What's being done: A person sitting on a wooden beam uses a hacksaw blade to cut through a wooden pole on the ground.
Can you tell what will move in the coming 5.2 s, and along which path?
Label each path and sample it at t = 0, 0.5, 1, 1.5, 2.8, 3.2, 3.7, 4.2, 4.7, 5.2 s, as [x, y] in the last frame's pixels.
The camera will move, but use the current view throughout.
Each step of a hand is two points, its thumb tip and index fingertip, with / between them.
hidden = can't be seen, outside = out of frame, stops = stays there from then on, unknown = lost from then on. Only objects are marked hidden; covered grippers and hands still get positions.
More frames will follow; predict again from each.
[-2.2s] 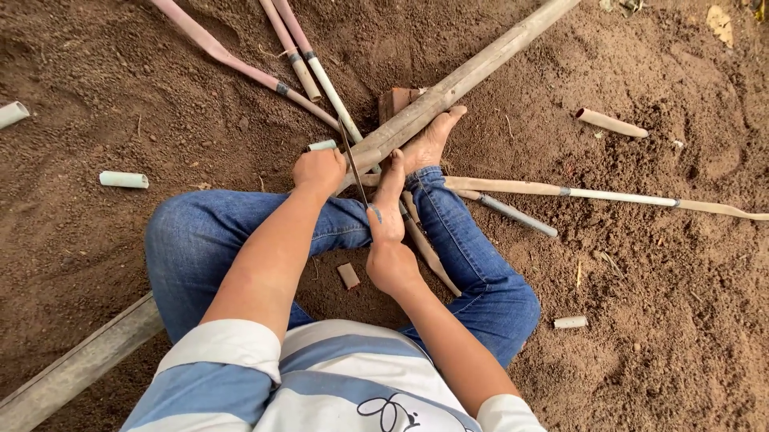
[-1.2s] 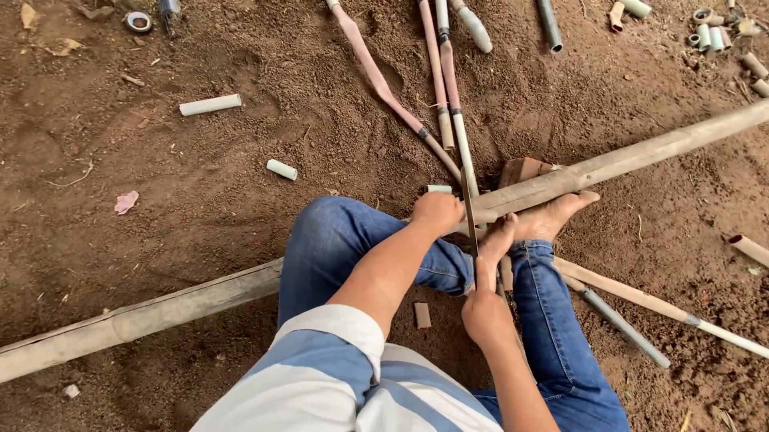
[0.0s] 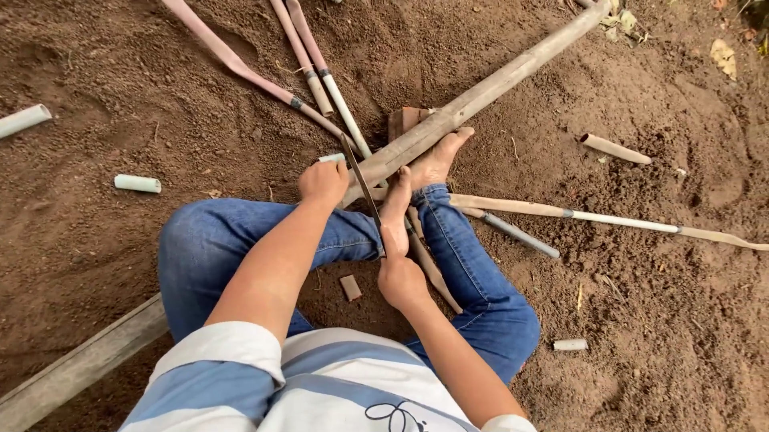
hacksaw blade: [362, 184] [367, 188] [363, 192] [353, 168] [360, 190] [354, 174] stops
right hand: [385, 261]/[384, 228] [386, 264]/[388, 230] [385, 266]/[384, 232] [380, 248]/[376, 213] [381, 271]/[379, 235] [379, 255]/[375, 213] [372, 253]/[374, 213] [370, 250]/[374, 212] [369, 250]/[376, 211] [365, 250]/[375, 218]

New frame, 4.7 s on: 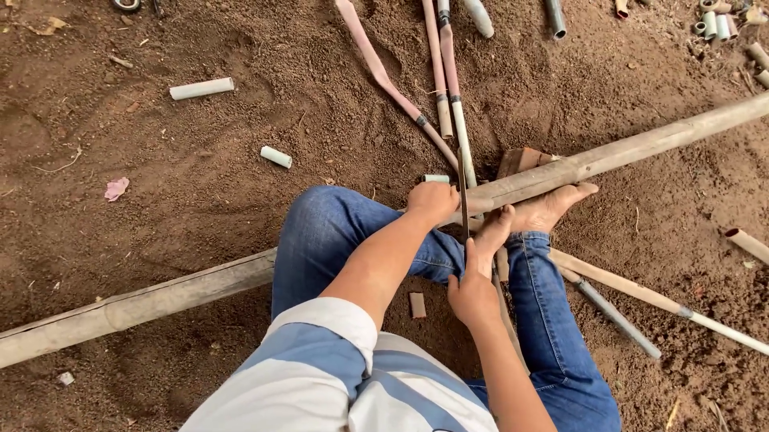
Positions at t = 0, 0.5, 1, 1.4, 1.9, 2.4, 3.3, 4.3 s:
hacksaw blade: [464, 197] [463, 198] [463, 198] [464, 212] [464, 217] [464, 212] [465, 192] [470, 207]
right hand: [453, 277]/[471, 242] [450, 276]/[469, 248] [453, 279]/[471, 241] [452, 296]/[471, 260] [453, 301]/[471, 266] [449, 299]/[465, 262] [453, 282]/[471, 244] [453, 290]/[472, 252]

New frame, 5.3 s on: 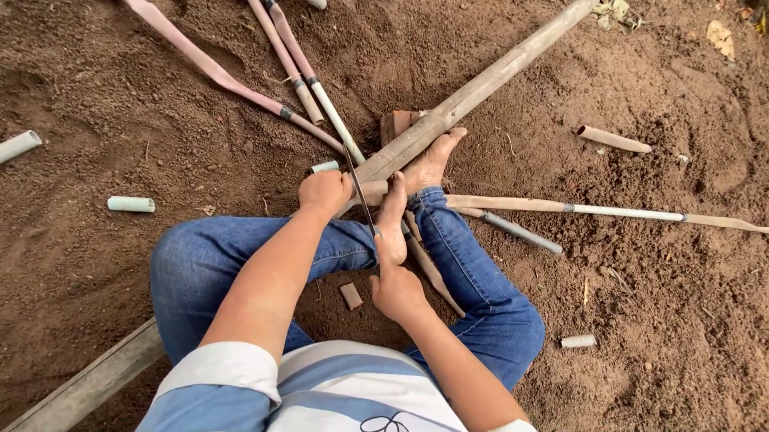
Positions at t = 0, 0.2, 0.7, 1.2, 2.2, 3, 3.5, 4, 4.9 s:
hacksaw blade: [359, 191] [353, 178] [354, 180] [357, 188] [364, 197] [367, 198] [371, 205] [371, 201] [363, 198]
left hand: [344, 172]/[339, 194] [343, 172]/[338, 194] [342, 172]/[337, 194] [345, 172]/[343, 188] [346, 168]/[339, 182] [347, 168]/[337, 179] [359, 208]/[341, 188] [340, 178]/[342, 185] [322, 171]/[319, 179]
right hand: [372, 280]/[379, 239] [367, 252]/[373, 203] [369, 258]/[377, 214] [364, 273]/[376, 262] [364, 265]/[378, 261] [383, 272]/[389, 236] [386, 275]/[391, 240] [387, 274]/[393, 239] [383, 271]/[386, 238]

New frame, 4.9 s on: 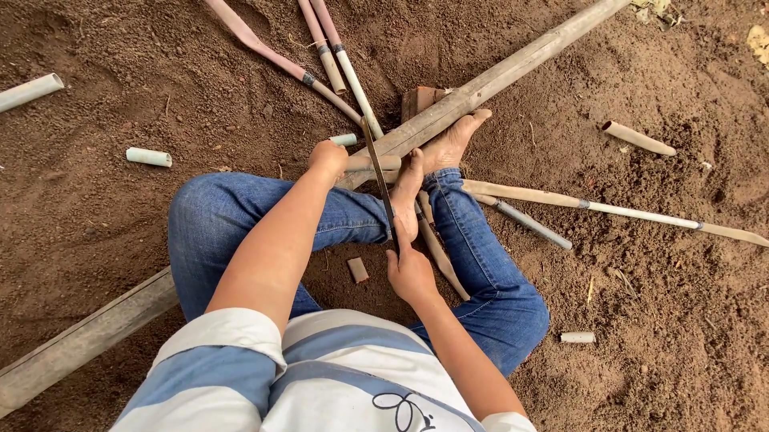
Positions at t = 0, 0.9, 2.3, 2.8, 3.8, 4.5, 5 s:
hacksaw blade: [380, 175] [375, 172] [374, 160] [370, 159] [372, 168] [360, 145] [359, 140]
left hand: [339, 145]/[335, 154] [357, 144]/[347, 159] [358, 139]/[349, 151] [361, 142]/[347, 154] [350, 140]/[344, 159] stops
right hand: [393, 250]/[398, 218] [393, 251]/[395, 218] [393, 238]/[394, 204] [390, 237]/[389, 202] [395, 246]/[392, 212] [388, 228]/[383, 192] [389, 223]/[378, 181]

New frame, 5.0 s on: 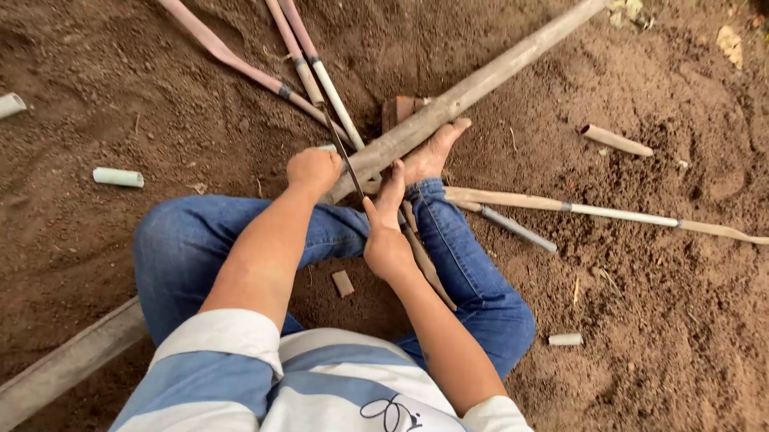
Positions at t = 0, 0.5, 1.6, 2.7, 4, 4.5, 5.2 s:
hacksaw blade: [345, 156] [348, 166] [360, 189] [356, 198] [364, 198] [356, 192] [356, 191]
short dusty pipe piece: [346, 168] [345, 165] [348, 170] [339, 178] [337, 186] [349, 172] [351, 170]
right hand: [378, 239]/[366, 197] [376, 248]/[369, 211] [363, 273]/[372, 233] [371, 263]/[369, 237] [381, 284]/[376, 243] [379, 272]/[375, 238] [381, 272]/[378, 239]

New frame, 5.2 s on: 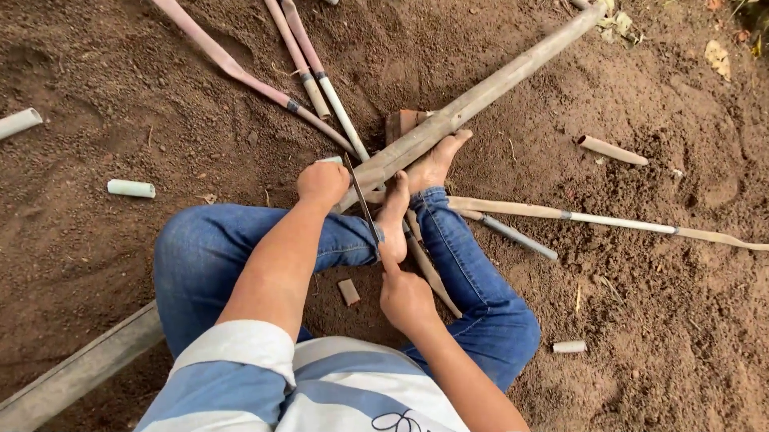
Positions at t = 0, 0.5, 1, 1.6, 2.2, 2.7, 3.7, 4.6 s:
short dusty pipe piece: [356, 179] [351, 176] [346, 166] [359, 191] [362, 192] [361, 193] [354, 180] [355, 178]
right hand: [387, 276]/[383, 244] [382, 269]/[377, 236] [385, 242]/[378, 209] [368, 266]/[379, 273] [381, 269]/[377, 237] [380, 271]/[378, 241] [389, 259]/[383, 226] [389, 260]/[379, 227]

